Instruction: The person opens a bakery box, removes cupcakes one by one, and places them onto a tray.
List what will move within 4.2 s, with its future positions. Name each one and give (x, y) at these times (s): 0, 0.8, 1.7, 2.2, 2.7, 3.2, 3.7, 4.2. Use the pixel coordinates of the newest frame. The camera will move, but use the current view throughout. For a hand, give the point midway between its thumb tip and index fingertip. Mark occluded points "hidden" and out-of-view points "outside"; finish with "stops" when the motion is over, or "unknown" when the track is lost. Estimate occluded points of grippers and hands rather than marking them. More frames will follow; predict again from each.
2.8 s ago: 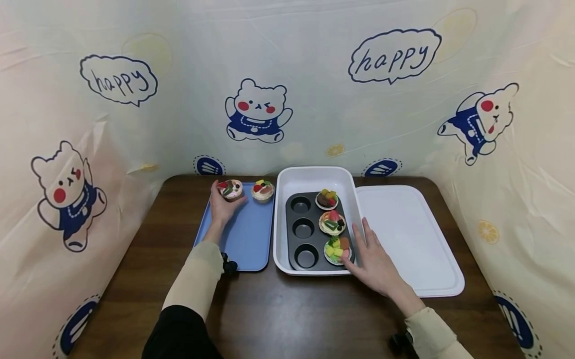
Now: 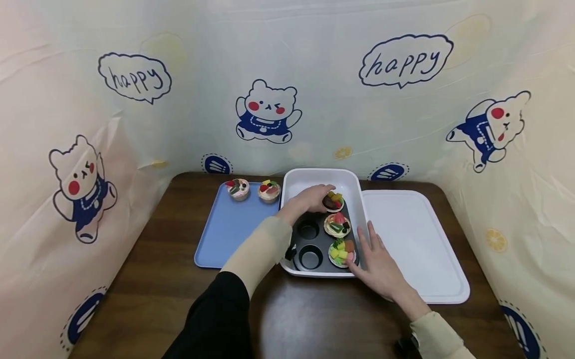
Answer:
chocolate cupcake with yellow and red fruit: (334, 200) (333, 201) (313, 183) (298, 183) (285, 186) (270, 193) (263, 200) (261, 205)
left hand: (324, 200) (327, 203) (309, 184) (292, 183) (278, 187) (266, 193) (257, 200) (254, 204)

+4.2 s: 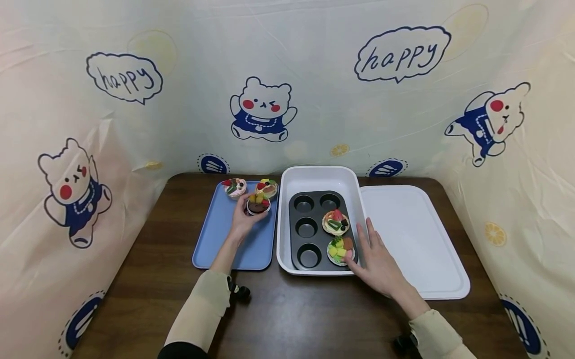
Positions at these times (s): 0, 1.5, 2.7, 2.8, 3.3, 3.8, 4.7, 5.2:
cream cupcake with red fruit and green leaves: (335, 222) (335, 222) (335, 222) (335, 222) (337, 222) (337, 222) (338, 222) (327, 209)
left hand: (251, 204) (251, 206) (315, 220) (318, 220) (330, 220) (331, 220) (332, 221) (323, 209)

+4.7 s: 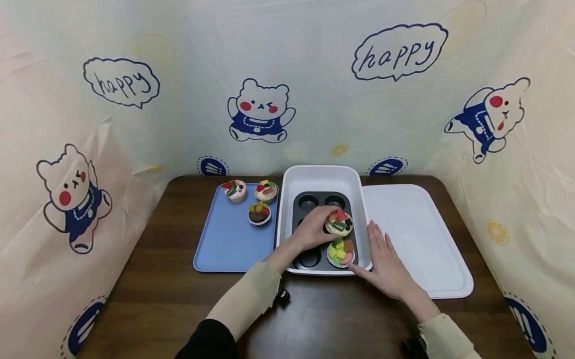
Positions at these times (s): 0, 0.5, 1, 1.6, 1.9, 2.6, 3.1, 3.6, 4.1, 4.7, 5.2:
cream cupcake with red fruit and green leaves: (339, 222) (327, 209) (324, 205) (322, 204) (323, 203) (323, 202) (316, 202) (306, 202) (296, 204) (266, 209) (238, 215)
left hand: (332, 221) (323, 210) (320, 206) (318, 203) (318, 203) (317, 201) (310, 201) (301, 200) (289, 203) (260, 208) (231, 214)

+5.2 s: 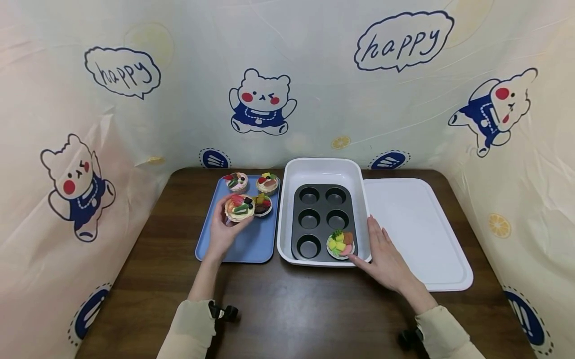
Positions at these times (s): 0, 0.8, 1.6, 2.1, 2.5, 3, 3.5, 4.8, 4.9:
cream cupcake with red fruit and green leaves: (239, 207) (224, 208) stops
left hand: (232, 206) (216, 206) (219, 202) (218, 205) (216, 206) (217, 207) (231, 205) (317, 229) (318, 230)

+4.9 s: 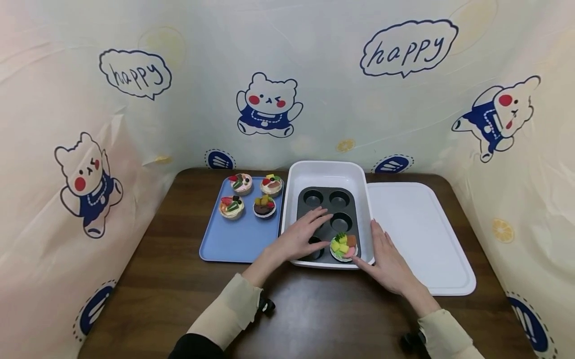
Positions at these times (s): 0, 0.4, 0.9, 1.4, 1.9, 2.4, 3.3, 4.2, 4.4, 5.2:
cupcake with green, yellow and pink toppings: (344, 246) (344, 246) (343, 247) (344, 247) (341, 245) (339, 243) (335, 233) (285, 235) (268, 235) (253, 238)
left hand: (322, 231) (328, 236) (334, 248) (340, 249) (337, 247) (335, 246) (334, 236) (280, 234) (263, 234) (251, 237)

